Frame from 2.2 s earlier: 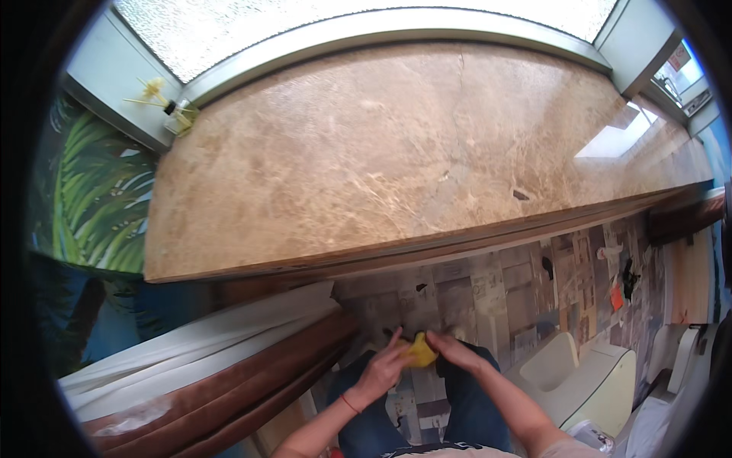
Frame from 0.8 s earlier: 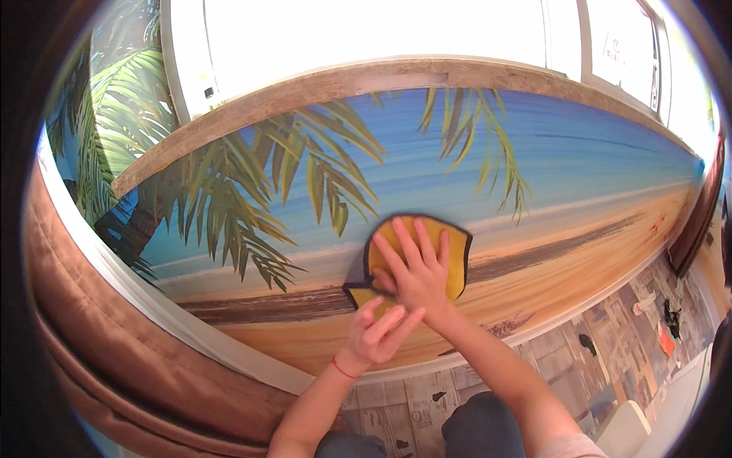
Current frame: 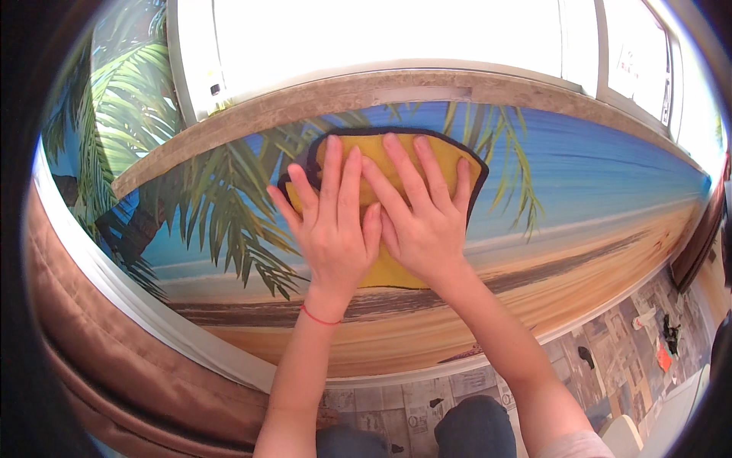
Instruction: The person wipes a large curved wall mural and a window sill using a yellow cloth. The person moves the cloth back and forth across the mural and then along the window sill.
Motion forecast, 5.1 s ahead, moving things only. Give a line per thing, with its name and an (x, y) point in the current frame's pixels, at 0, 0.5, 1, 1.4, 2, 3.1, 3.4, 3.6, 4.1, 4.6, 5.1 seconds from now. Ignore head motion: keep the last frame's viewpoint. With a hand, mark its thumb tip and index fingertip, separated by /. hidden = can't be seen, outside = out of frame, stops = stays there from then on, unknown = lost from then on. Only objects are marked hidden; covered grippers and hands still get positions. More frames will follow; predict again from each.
yellow cloth with black trim: (383, 206) (369, 238) (355, 272) (354, 293) (402, 290) (488, 219) (488, 266) (509, 206) (486, 260) (358, 235) (188, 242)
left hand: (371, 197)/(350, 152) (350, 237)/(319, 200) (346, 261)/(305, 230) (349, 291)/(315, 266) (400, 299)/(392, 273) (487, 228)/(475, 185) (484, 275)/(478, 245) (506, 209)/(495, 165) (481, 271)/(488, 238) (361, 260)/(334, 210) (207, 247)/(161, 206)
right hand: (382, 202)/(369, 160) (370, 243)/(358, 207) (358, 273)/(343, 246) (356, 294)/(341, 272) (413, 285)/(407, 265) (495, 206)/(503, 168) (494, 261)/(499, 235) (516, 201)/(526, 164) (494, 252)/(500, 223) (363, 237)/(359, 204) (199, 235)/(180, 208)

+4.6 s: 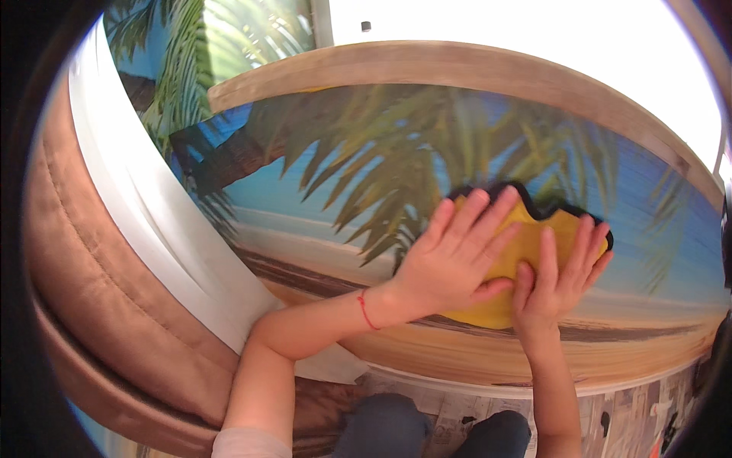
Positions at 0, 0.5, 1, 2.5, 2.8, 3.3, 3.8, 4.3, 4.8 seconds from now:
yellow cloth with black trim: (520, 252) (305, 191) (248, 202) (260, 258) (271, 253) (312, 257) (347, 282) (356, 309) (337, 307)
left hand: (508, 277)/(504, 216) (325, 202)/(277, 136) (264, 196)/(221, 157) (264, 243)/(241, 225) (282, 246)/(247, 228) (323, 255)/(292, 226) (357, 286)/(333, 252) (366, 308)/(350, 278) (349, 305)/(329, 274)
right hand: (525, 256)/(536, 221) (326, 188)/(310, 146) (255, 200)/(236, 171) (276, 272)/(262, 247) (287, 273)/(275, 250) (314, 281)/(308, 250) (348, 301)/(353, 269) (362, 321)/(359, 299) (342, 323)/(335, 299)

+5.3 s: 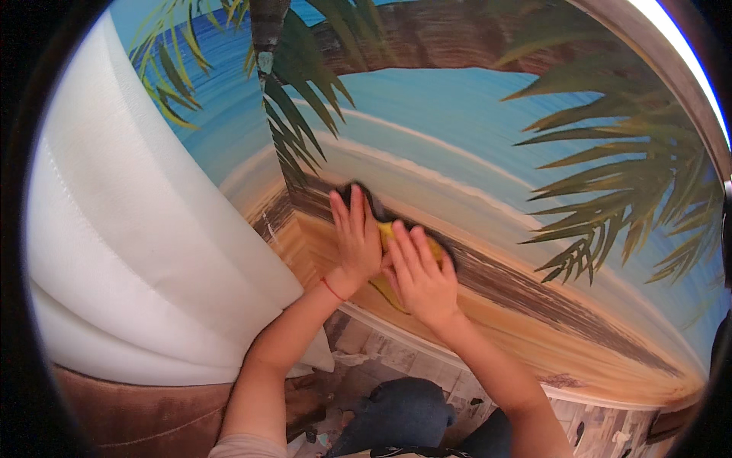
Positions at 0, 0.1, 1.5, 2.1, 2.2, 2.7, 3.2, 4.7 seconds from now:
yellow cloth with black trim: (387, 246) (379, 269) (352, 285) (386, 291) (391, 293) (430, 291) (458, 293) (510, 321)
left hand: (399, 237)/(361, 197) (392, 261)/(360, 227) (361, 287)/(340, 268) (391, 293)/(375, 268) (395, 296)/(379, 270) (433, 295)/(431, 270) (456, 295)/(457, 277) (502, 324)/(512, 308)
right hand: (393, 265)/(395, 234) (388, 286)/(382, 259) (371, 303)/(356, 282) (406, 306)/(393, 285) (415, 312)/(402, 290) (442, 303)/(440, 283) (466, 301)/(472, 281) (517, 323)/(530, 308)

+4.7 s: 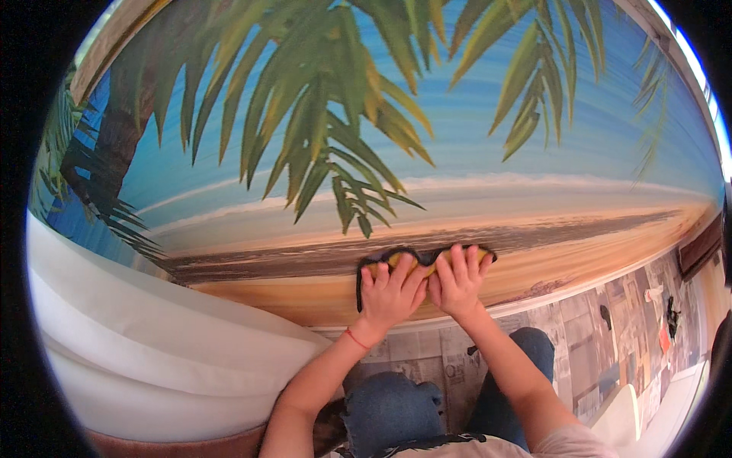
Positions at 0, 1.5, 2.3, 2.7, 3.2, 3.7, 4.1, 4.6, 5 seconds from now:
yellow cloth with black trim: (424, 274) (454, 260) (373, 298) (336, 281) (343, 293) (389, 187) (303, 237) (298, 306) (257, 293)
left hand: (421, 279)/(419, 260) (447, 267)/(448, 239) (376, 298)/(362, 285) (346, 282)/(314, 263) (353, 290)/(329, 278) (459, 176)/(480, 127) (326, 240)/(312, 194) (305, 302)/(278, 291) (263, 282)/(225, 272)
right hand: (434, 271)/(435, 251) (462, 255)/(473, 232) (389, 297)/(373, 286) (357, 287)/(338, 273) (363, 307)/(343, 292) (440, 212)/(470, 163) (348, 250)/(325, 227) (326, 312)/(297, 302) (282, 302)/(256, 285)

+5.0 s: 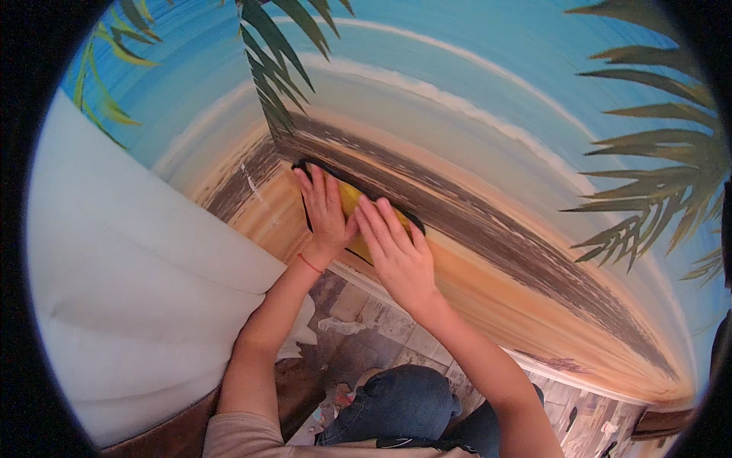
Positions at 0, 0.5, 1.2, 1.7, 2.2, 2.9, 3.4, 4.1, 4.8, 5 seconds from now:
yellow cloth with black trim: (353, 215) (352, 255) (353, 267) (394, 267) (417, 279) (425, 296) (410, 309) (485, 281) (519, 276) (629, 224)
left hand: (361, 206)/(328, 171) (360, 256)/(334, 235) (355, 267)/(333, 246) (397, 263)/(387, 241) (412, 276)/(415, 256) (415, 294)/(428, 283) (399, 303)/(411, 292) (478, 286)/(484, 272) (504, 284)/(524, 266) (608, 243)/(635, 197)
right hand: (379, 243)/(365, 209) (372, 280)/(361, 256) (372, 290)/(362, 268) (408, 289)/(405, 267) (430, 300)/(430, 277) (441, 318)/(438, 296) (433, 325)/(427, 307) (489, 293)/(499, 286) (516, 286)/(545, 275) (629, 247)/(657, 217)

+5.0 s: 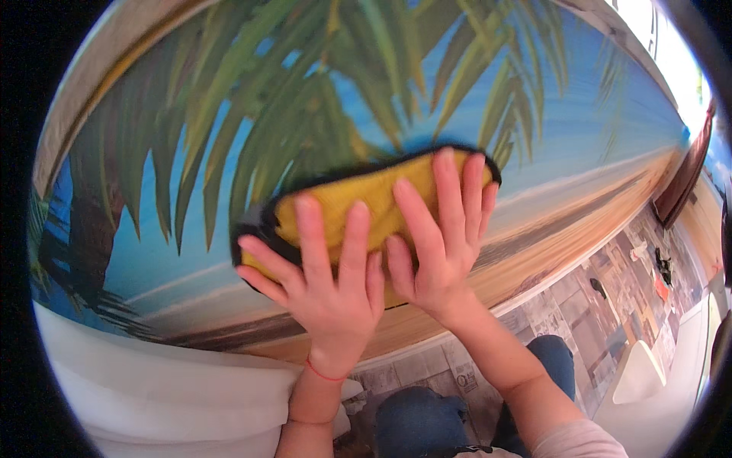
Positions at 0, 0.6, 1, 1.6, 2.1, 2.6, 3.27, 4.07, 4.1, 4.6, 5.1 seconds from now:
yellow cloth with black trim: (372, 220) (489, 228) (525, 197) (495, 266) (477, 294) (481, 296) (487, 296) (512, 261) (519, 256) (514, 283) (530, 275)
left hand: (372, 252)/(349, 199) (489, 250)/(471, 226) (522, 230)/(517, 187) (493, 301)/(503, 265) (467, 312)/(472, 290) (475, 296)/(476, 281) (474, 305)/(477, 290) (501, 288)/(506, 266) (507, 283)/(512, 259) (496, 302)/(507, 285) (513, 292)/(524, 276)
right hand: (402, 227)/(394, 180) (495, 228)/(495, 204) (544, 210)/(546, 180) (496, 267)/(502, 248) (482, 295)/(488, 279) (479, 292)/(488, 275) (489, 289)/(500, 272) (522, 261)/(538, 241) (528, 253)/(544, 232) (519, 280)/(536, 265) (530, 271)/(550, 259)

